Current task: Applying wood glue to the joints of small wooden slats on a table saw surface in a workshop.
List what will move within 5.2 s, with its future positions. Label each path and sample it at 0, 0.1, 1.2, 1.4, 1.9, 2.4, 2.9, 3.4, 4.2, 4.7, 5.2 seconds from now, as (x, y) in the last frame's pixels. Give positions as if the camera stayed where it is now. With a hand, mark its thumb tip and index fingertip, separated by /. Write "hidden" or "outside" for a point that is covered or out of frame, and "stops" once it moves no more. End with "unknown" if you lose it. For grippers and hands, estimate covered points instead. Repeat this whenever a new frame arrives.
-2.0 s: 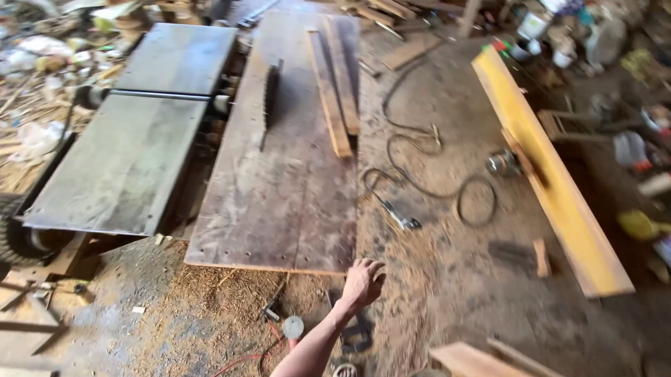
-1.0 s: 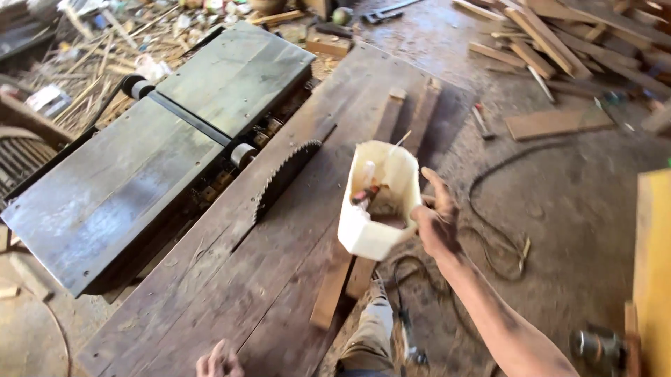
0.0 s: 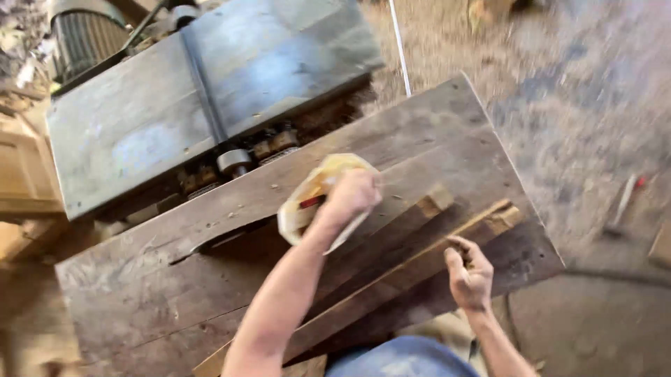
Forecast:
small dark wood piece: hidden hidden (528, 227) (525, 225) (522, 225) (526, 227) (528, 228) (538, 223) (524, 212) (512, 194) (514, 197)
left hand: (359, 189)/(359, 188) (346, 190)/(346, 190) (300, 187)/(304, 187) (297, 194)/(301, 193) (385, 167)/(386, 180) (485, 206)/(475, 208) (491, 197)/(487, 199) (496, 205)/(500, 202) (521, 217)/(525, 201) (490, 212)/(495, 197) (499, 208)/(500, 192)
right hand: (446, 246)/(445, 233) (464, 237)/(463, 224) (517, 220)/(519, 212) (513, 218)/(515, 210) (511, 224)/(514, 209) (515, 223)/(517, 208) (517, 224)/(519, 209) (528, 226)/(532, 210) (523, 215)/(527, 210) (510, 206)/(508, 198) (512, 203)/(518, 191)

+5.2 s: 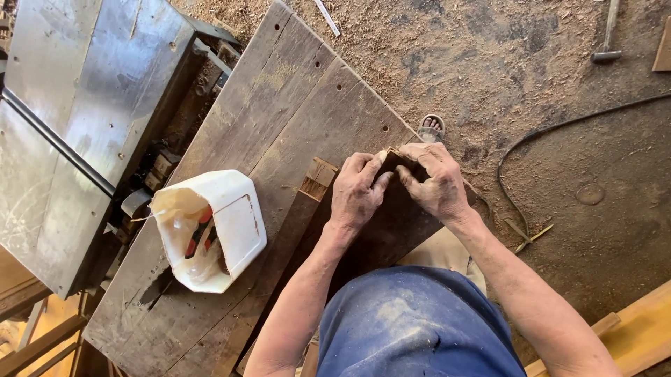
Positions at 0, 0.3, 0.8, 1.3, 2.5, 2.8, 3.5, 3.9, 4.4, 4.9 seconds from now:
small dark wood piece: (396, 160) (399, 157) (400, 160) (396, 161) (398, 160) (406, 156) (402, 161) (404, 157) (411, 156) (412, 156)
left hand: (390, 173)/(385, 155) (384, 165)/(383, 157) (390, 176)/(386, 155) (391, 174)/(383, 160) (373, 201)/(362, 182) (396, 197)/(377, 171) (393, 193)/(378, 167) (396, 171)/(379, 159) (396, 173)/(383, 160) (152, 238)/(144, 239)
right hand: (397, 167)/(397, 153) (394, 162)/(398, 153) (392, 163)/(398, 152) (402, 161)/(400, 150) (398, 152)/(400, 147) (405, 148)/(410, 146) (405, 147)/(407, 150) (406, 153)/(412, 150) (407, 150)/(418, 155) (409, 146)/(425, 154)

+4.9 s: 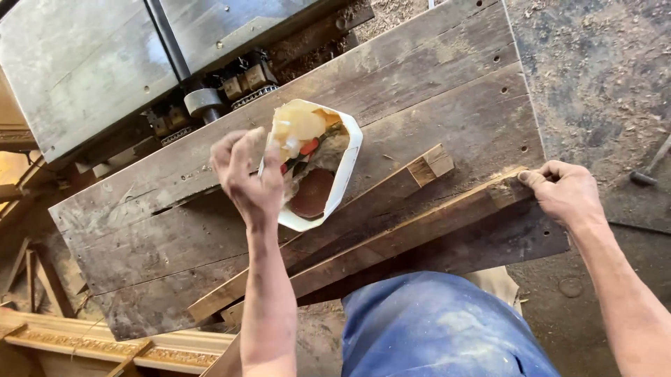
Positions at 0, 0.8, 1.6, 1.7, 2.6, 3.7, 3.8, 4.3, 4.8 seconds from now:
small white glue bottle: hidden hidden (358, 194) (421, 217) (456, 208) stops
left hand: (276, 144)/(268, 140) (322, 125)/(300, 115) (351, 208)/(349, 175) (405, 219)/(414, 185) (454, 221)/(458, 199) stops
right hand: (523, 173)/(534, 188) (519, 173)/(527, 178) (514, 173)/(530, 184) (513, 174)/(529, 183) (513, 171)/(528, 171) stops

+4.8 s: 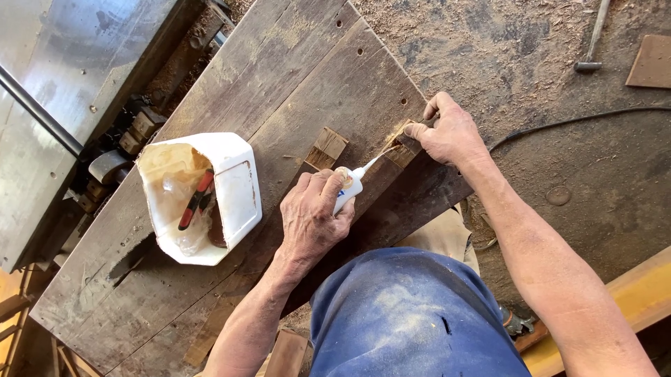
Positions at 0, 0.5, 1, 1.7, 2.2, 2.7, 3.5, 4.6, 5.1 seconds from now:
small white glue bottle: (346, 188) (318, 190) (322, 175) (281, 117) (281, 117) (281, 117) (281, 117) (281, 117) (313, 141)
left hand: (351, 199)/(343, 181) (329, 201)/(314, 169) (332, 189)/(313, 153) (298, 149)/(262, 133) (205, 169)/(206, 164) (205, 157)/(207, 163) (401, 170)/(384, 152) (351, 157)/(314, 154) (326, 155)/(284, 132)

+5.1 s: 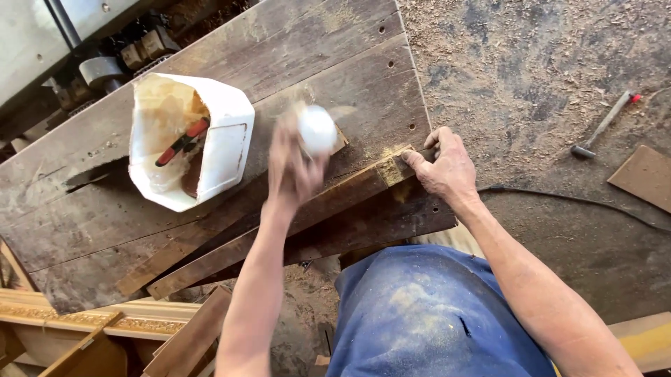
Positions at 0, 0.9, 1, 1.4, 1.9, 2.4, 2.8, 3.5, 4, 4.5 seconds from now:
long wooden slat with chipped end: (297, 218) (297, 218) (297, 218) (297, 218) (297, 218) (297, 218) (297, 218) (276, 253) (327, 316) (308, 363)
small white glue bottle: (316, 130) (338, 219) (340, 218) (331, 219) (316, 214) (322, 68) stops
small dark wood piece: (405, 164) (405, 166) (405, 165) (405, 166) (407, 166) (405, 164) (402, 165) (405, 170) (361, 289) (346, 349)
left hand: (323, 146)/(291, 111) (341, 229)/(332, 197) (343, 227)/(333, 196) (336, 229)/(325, 198) (322, 227)/(313, 191) (335, 85)/(310, 41) (350, 191)/(335, 162) (340, 216)/(329, 190) (330, 293)/(308, 291) (348, 303)/(335, 297)
right hand: (406, 154)/(428, 147) (406, 154)/(428, 148) (406, 154)/(428, 148) (405, 154)/(428, 148) (406, 155)/(429, 149) (407, 154)/(427, 149) (406, 154)/(424, 148) (404, 159)/(424, 151) (356, 291)/(368, 278) (332, 363)/(327, 332)

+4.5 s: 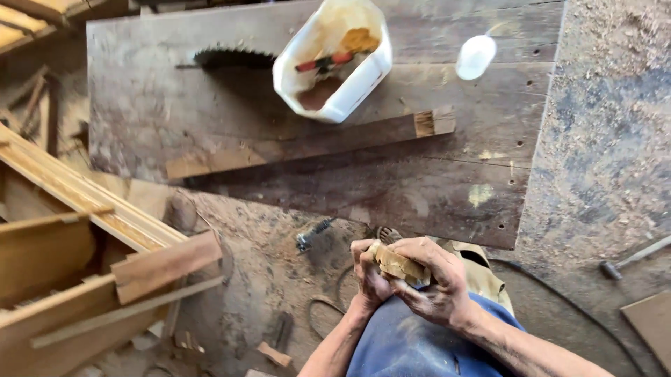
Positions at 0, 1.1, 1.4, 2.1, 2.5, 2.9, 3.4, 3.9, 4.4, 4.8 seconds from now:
long wooden slat with chipped end: (388, 262) outside outside outside outside outside outside outside outside outside
small white glue bottle: (475, 58) (475, 58) (464, 59) outside (662, 332) outside (656, 308) (590, 250) (452, 72) (457, 69)
small dark wood piece: (411, 275) (569, 352) outside outside outside outside outside (669, 313) outside outside
left hand: (390, 263)/(379, 253) (469, 88)/(448, 41) (472, 78)/(452, 47) (649, 369)/(664, 290) (600, 336)/(650, 285) (628, 343)/(648, 275) (605, 320)/(637, 266) (548, 264)/(576, 216) (453, 89)/(444, 56) (449, 119)/(444, 101)
right hand: (392, 282)/(398, 255) (538, 340)/(566, 325) (623, 376)/(657, 361) (661, 350)/outside (651, 339)/outside (654, 335)/outside (647, 320)/outside (640, 312)/outside (670, 318)/outside outside

